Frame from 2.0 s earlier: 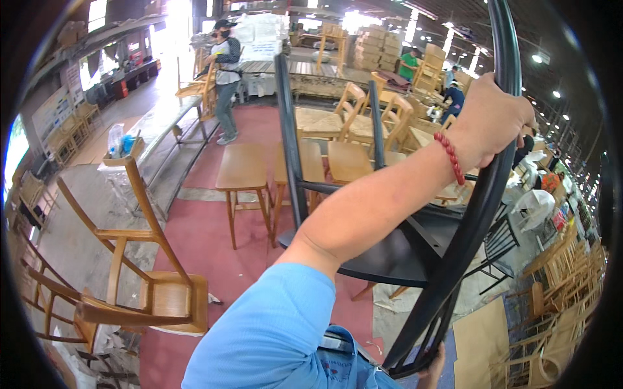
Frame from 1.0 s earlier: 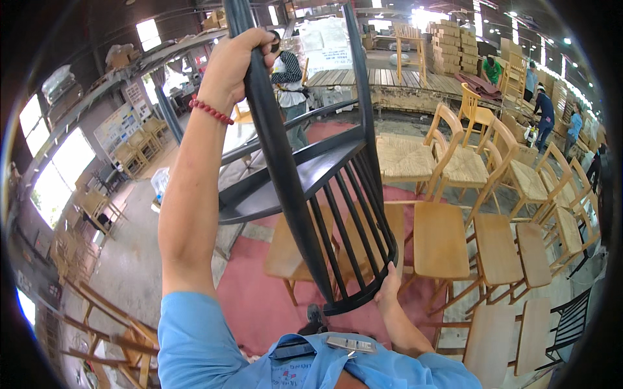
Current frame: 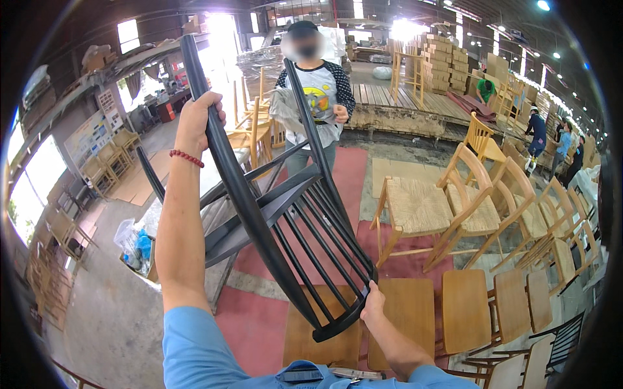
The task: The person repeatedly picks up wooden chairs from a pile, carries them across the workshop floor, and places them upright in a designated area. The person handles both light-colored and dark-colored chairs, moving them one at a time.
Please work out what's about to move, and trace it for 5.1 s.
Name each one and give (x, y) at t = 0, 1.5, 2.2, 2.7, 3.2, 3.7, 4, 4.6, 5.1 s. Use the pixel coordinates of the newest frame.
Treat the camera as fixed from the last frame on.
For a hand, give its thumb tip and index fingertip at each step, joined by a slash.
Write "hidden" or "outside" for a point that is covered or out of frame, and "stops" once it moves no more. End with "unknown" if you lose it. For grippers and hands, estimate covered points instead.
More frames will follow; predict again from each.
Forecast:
black spindle-back chair: (277, 209) (220, 168) stops
left hand: (218, 94)/(216, 101) (276, 370)/(275, 370) outside outside unknown
right hand: (371, 281)/(364, 283) (287, 308)/(284, 305) outside outside outside outside outside outside outside

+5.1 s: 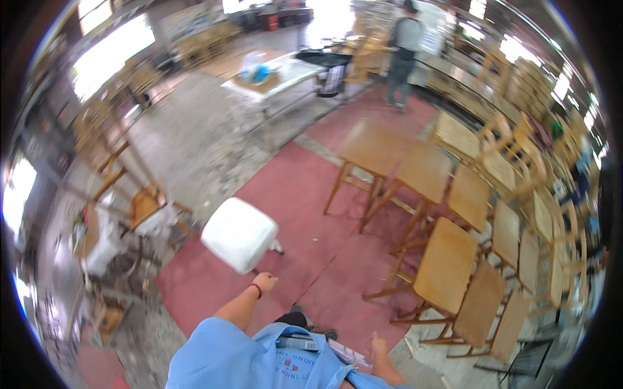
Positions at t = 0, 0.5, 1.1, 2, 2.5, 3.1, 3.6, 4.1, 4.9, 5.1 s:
darker wooden bar stool: (134, 193) (134, 193) (134, 193) (135, 163) (180, 263) (288, 307) (368, 254) (389, 243) (397, 237) (397, 237)
left hand: (279, 280)/(276, 280) (203, 304)/(206, 306) (128, 226)/(127, 226) (143, 156)/(142, 161) (160, 145)/(158, 162) (326, 269)/(327, 286) (396, 223)/(395, 217) (377, 240)/(388, 224) (449, 373)/(447, 368) (478, 372)/(473, 370)
right hand: (377, 331)/(369, 337) (329, 308)/(331, 310) (257, 266)/(259, 271) (227, 314)/(235, 316) (268, 328)/(278, 314) (301, 372)/(306, 354) (356, 303)/(353, 298) (345, 338)/(342, 339) outside outside

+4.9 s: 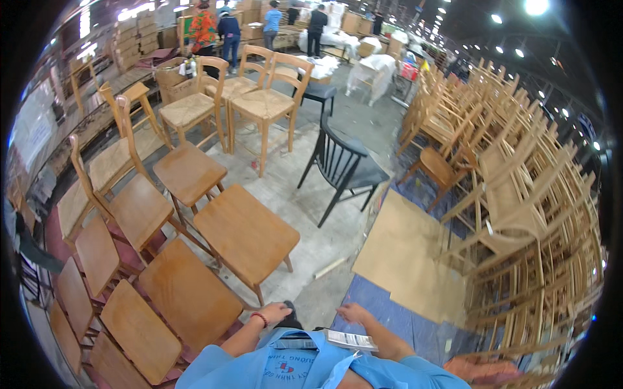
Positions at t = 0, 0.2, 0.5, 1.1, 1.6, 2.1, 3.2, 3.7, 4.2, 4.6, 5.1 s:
black spindle-back chair: (346, 167) (346, 167) (341, 164) (344, 169) (387, 188) (401, 293) outside hidden hidden hidden hidden
left hand: (289, 316)/(285, 311) (299, 281)/(297, 280) (268, 302)/(265, 304) (375, 333)/(371, 342) (408, 339)/(405, 339) (412, 326)/(405, 313) unknown
right hand: (337, 307)/(337, 310) (362, 259)/(362, 267) (335, 145)/(343, 138) (313, 143)/(314, 143) (391, 149)/(383, 146) (437, 266)/(420, 269) (230, 374)/(235, 376) outside outside unknown

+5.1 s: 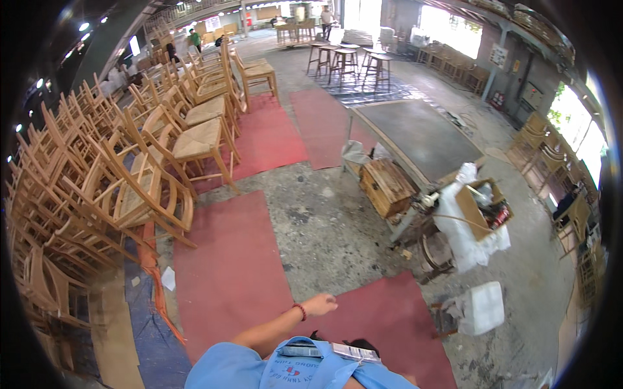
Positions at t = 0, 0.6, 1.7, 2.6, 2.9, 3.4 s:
left hand: (337, 307)/(334, 303) (268, 246)/(265, 251) (281, 131)/(279, 134) (308, 74)/(307, 76) (306, 82)/(305, 84) (322, 56)/(323, 59)
right hand: (417, 362)/(415, 364) (354, 193)/(353, 195) (335, 89)/(335, 92) (350, 102)/(350, 104) (349, 65)/(349, 67) (346, 64)/(343, 64)

